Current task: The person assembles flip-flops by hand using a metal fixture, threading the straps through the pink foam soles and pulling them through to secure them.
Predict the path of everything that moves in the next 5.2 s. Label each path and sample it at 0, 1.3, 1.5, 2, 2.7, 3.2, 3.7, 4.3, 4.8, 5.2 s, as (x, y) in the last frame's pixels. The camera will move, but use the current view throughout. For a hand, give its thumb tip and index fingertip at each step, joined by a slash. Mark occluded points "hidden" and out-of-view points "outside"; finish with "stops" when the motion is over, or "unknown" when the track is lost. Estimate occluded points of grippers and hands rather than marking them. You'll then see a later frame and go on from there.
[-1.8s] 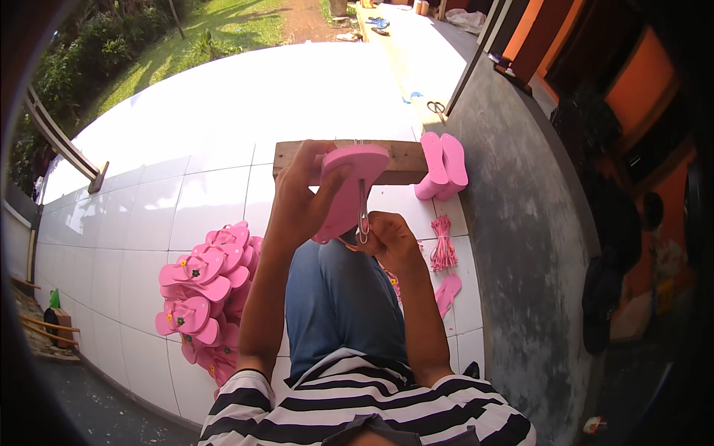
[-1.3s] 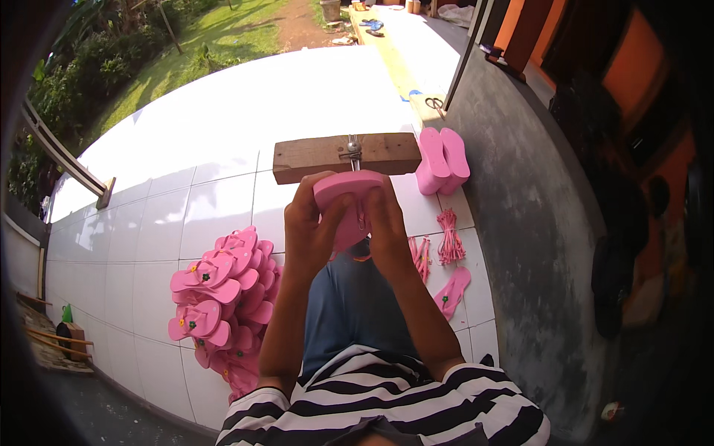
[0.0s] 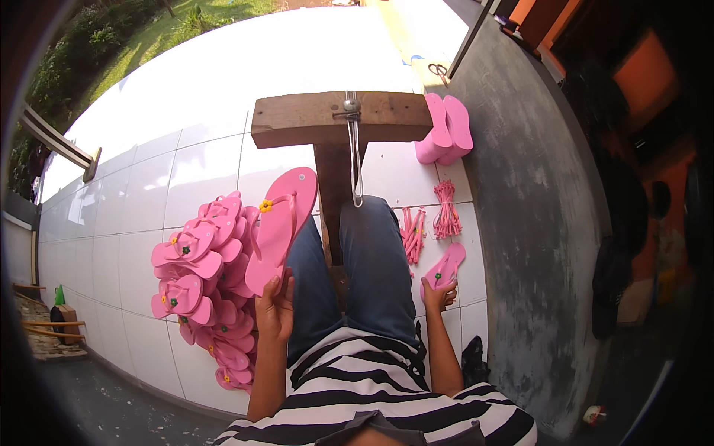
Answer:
pink flip-flop with yellow flower: (280, 229) (300, 243) (290, 238) (269, 239) (177, 269) (174, 263) stops
pink flip-flop with green flower: (444, 269) (324, 253) (314, 249) (297, 250) (184, 279) (185, 270) stops
pink foam sole: (459, 123) (459, 123) (459, 123) (459, 123) (459, 123) (459, 123) (459, 123) (463, 123) (451, 130) (454, 218)
left hand: (271, 277)/(271, 266) (313, 289)/(315, 268) (302, 285)/(310, 269) (297, 284)/(298, 271) (193, 287)/(187, 284) (251, 179)/(246, 147) (311, 72)/(302, 91) (301, 83)/(297, 99) (312, 79)/(306, 92) (338, 201)/(319, 156)
right hand: (425, 278)/(457, 279) (326, 306)/(345, 250) (312, 299)/(334, 244) (308, 301)/(323, 247) (325, 272)/(323, 262) (329, 269)/(324, 264) (435, 163)/(440, 163) (430, 145)/(453, 147) (455, 170)/(436, 166) (379, 298)/(408, 250)

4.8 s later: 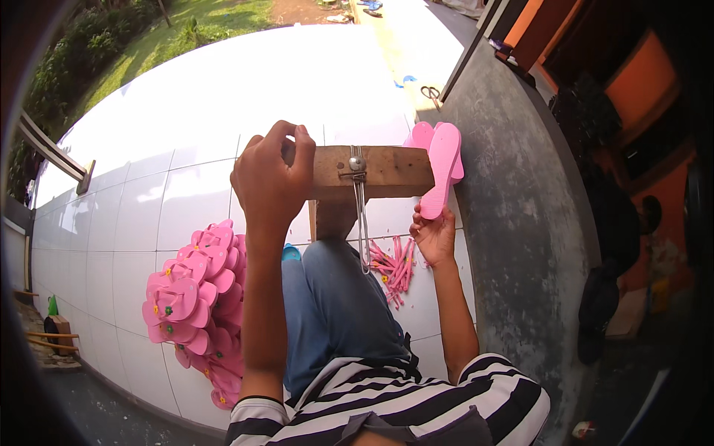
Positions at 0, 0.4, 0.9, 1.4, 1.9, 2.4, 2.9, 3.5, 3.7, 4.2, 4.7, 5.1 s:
pink foam sole: (441, 169) (435, 274) (356, 311) (346, 279) (338, 275) (336, 206) (340, 206) (347, 206) (342, 208) (333, 209) (339, 206) (339, 206)
pink foam sole: hidden (450, 157) (450, 157) (450, 157) (450, 157) (450, 157) (450, 157) (452, 146) (444, 147) (448, 235) (355, 344) (351, 307)
left hand: (301, 130)/(295, 142) (328, 281)/(308, 231) (346, 304)/(338, 286) (348, 289)/(330, 275) (342, 277)/(323, 255) (338, 191)/(305, 163) (345, 170)/(318, 146) (352, 165)/(321, 151) (342, 157)/(321, 148) (321, 155)/(314, 134) (353, 319)/(354, 298) (332, 292)/(332, 280)
right hand: (444, 205)/(425, 200) (368, 334)/(396, 290) (361, 307)/(376, 279) (360, 281)/(375, 265) (357, 275)/(376, 251) (358, 205)/(390, 185) (439, 179)/(442, 182) (446, 171)/(463, 166) (445, 171)/(461, 169) (426, 248)/(422, 227) (358, 306)/(394, 269) (363, 289)/(377, 278)

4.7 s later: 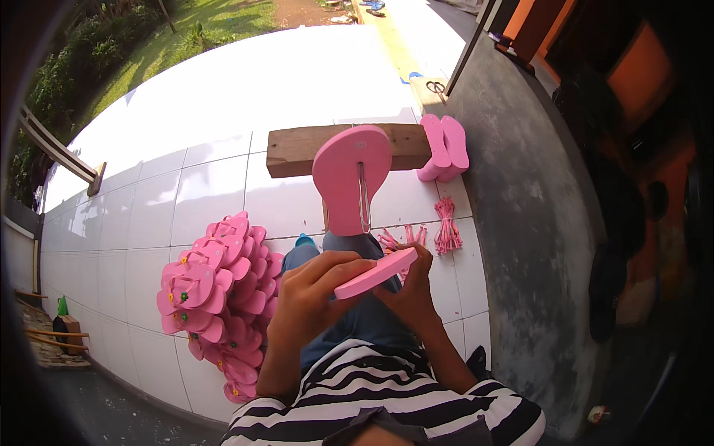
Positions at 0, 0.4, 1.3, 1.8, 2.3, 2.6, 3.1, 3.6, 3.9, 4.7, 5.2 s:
pink foam sole: (351, 178) (351, 178) (351, 178) (362, 137) (361, 139) (373, 144) (358, 150) (361, 138) (363, 134) (324, 170) (324, 170)
pink foam sole: (376, 272) (370, 235) (367, 176) (358, 186) (363, 176) (366, 165) (352, 169) (365, 175) (366, 180) (360, 179) (360, 179)
pink strap with green flower: hidden hidden hidden hidden hidden hidden hidden (422, 249) (426, 247) (381, 304) (334, 345)
pink strap with yellow flower: hidden hidden hidden hidden hidden hidden hidden hidden hidden (414, 299) (376, 344)
left hand: (368, 288)/(368, 264) (347, 261)/(347, 245) (347, 168)/(317, 153) (330, 121)/(337, 129) (339, 121)/(341, 135) (355, 126)/(347, 136) (351, 130)/(337, 139) (329, 120)/(333, 136) (326, 118)/(334, 133) (391, 281)/(395, 267) (329, 347)/(315, 344)
right hand: (371, 284)/(405, 244) (377, 257)/(390, 242) (377, 174)/(406, 148) (376, 178)/(380, 169) (426, 214)/(434, 211) (436, 166)/(451, 155) (428, 161)/(444, 157) (415, 253)/(425, 251) (424, 251)/(427, 251) (421, 303)/(404, 296) (374, 353)/(380, 353)

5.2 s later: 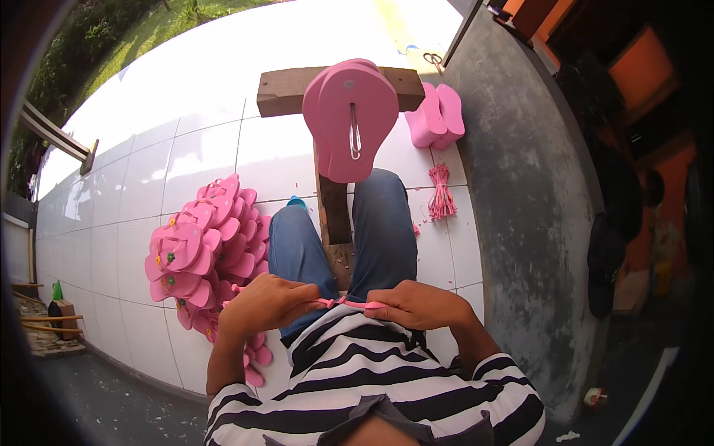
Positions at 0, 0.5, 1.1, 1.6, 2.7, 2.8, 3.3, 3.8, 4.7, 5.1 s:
pink strap with green flower: (324, 302) (291, 253) (278, 262) (282, 254) (301, 247) (307, 249) (317, 262) (321, 262) (323, 268) (318, 272)
pink strap with yellow flower: (368, 304) (356, 234) hidden hidden (340, 258) stops
left hand: (319, 304)/(303, 301) (248, 225)/(268, 236) (264, 222)/(272, 239) (272, 212)/(278, 230) (305, 205)/(310, 219) (318, 205)/(319, 220) (344, 216)/(337, 220) stops
right hand: (367, 312)/(373, 313) (349, 232)/(350, 235) (311, 251)/(320, 247) (302, 225)/(298, 212) (343, 211)/(324, 195) (370, 217)/(344, 191) (380, 171)/(368, 136) (375, 173)/(357, 145) (386, 195)/(348, 148) (354, 173)/(358, 135)

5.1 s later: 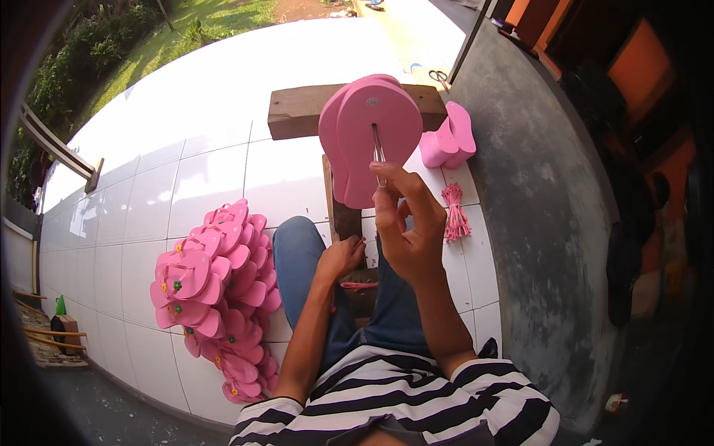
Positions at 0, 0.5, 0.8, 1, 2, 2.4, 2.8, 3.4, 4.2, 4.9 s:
pink foam sole: (375, 144) (375, 144) (375, 144) (375, 144) (375, 144) (385, 143) (388, 144) (385, 145) (382, 154) (387, 328)
pink strap with green flower: (334, 299) (327, 287) (317, 286) (319, 289) (378, 264) (418, 213) (413, 213) (399, 209) (415, 204) (377, 358)
left hand: (364, 245)/(358, 246) (352, 248)/(343, 248) (331, 249)/(325, 252) (323, 251)/(325, 253) (373, 253)/(374, 219) (342, 153)/(339, 125) (362, 117)/(361, 90) (376, 130)/(365, 105) (378, 142)/(369, 118) (379, 297)/(369, 280)
right hand: (382, 200)/(387, 159) (419, 202)/(429, 180) (353, 224)/(365, 203) (343, 233)/(361, 214) (381, 255)/(377, 236) (403, 202)/(405, 190) (392, 204)/(400, 193) (387, 199)/(391, 203) (403, 171)/(422, 131) (382, 315)/(408, 287)

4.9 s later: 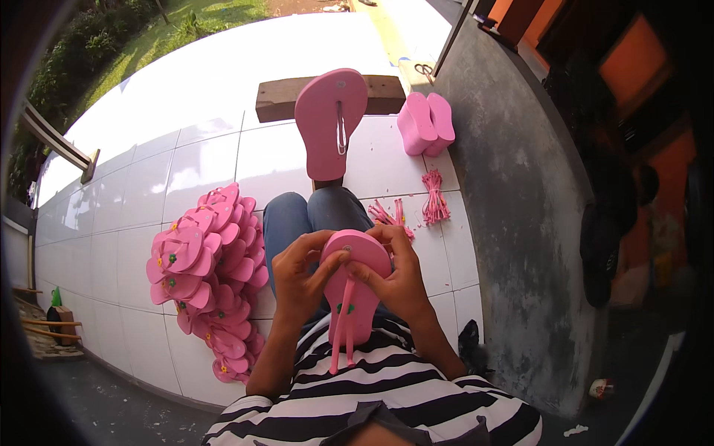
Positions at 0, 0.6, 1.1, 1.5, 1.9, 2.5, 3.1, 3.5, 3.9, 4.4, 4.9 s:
pink foam sole: (354, 284) (353, 205) (385, 206) (361, 188) (370, 161) (354, 124) (354, 124) (354, 124) (354, 124) (359, 121) (359, 115)
pink strap with green flower: (346, 314) (362, 255) (363, 238) (364, 224) (380, 219) (352, 208) (358, 223) (352, 209) (356, 218) (351, 187) (337, 184)
left hand: (345, 255)/(336, 240) (338, 211)/(324, 195) (341, 216)/(331, 191) (337, 192)/(333, 171) (344, 168)/(338, 152) (331, 165)/(324, 164) (360, 242)/(356, 236) (316, 240)/(313, 237) (347, 235)/(346, 231) (332, 162)/(317, 139) (348, 105)/(347, 82)
right hand: (348, 272)/(372, 247) (363, 217)/(333, 220) (367, 209)/(375, 183) (359, 192)/(369, 167) (363, 172)/(377, 146) (360, 164)/(393, 144) (365, 254)/(360, 240) (387, 250)/(384, 239) (367, 228)/(363, 210) (367, 175)/(369, 163) (352, 175)/(358, 167)

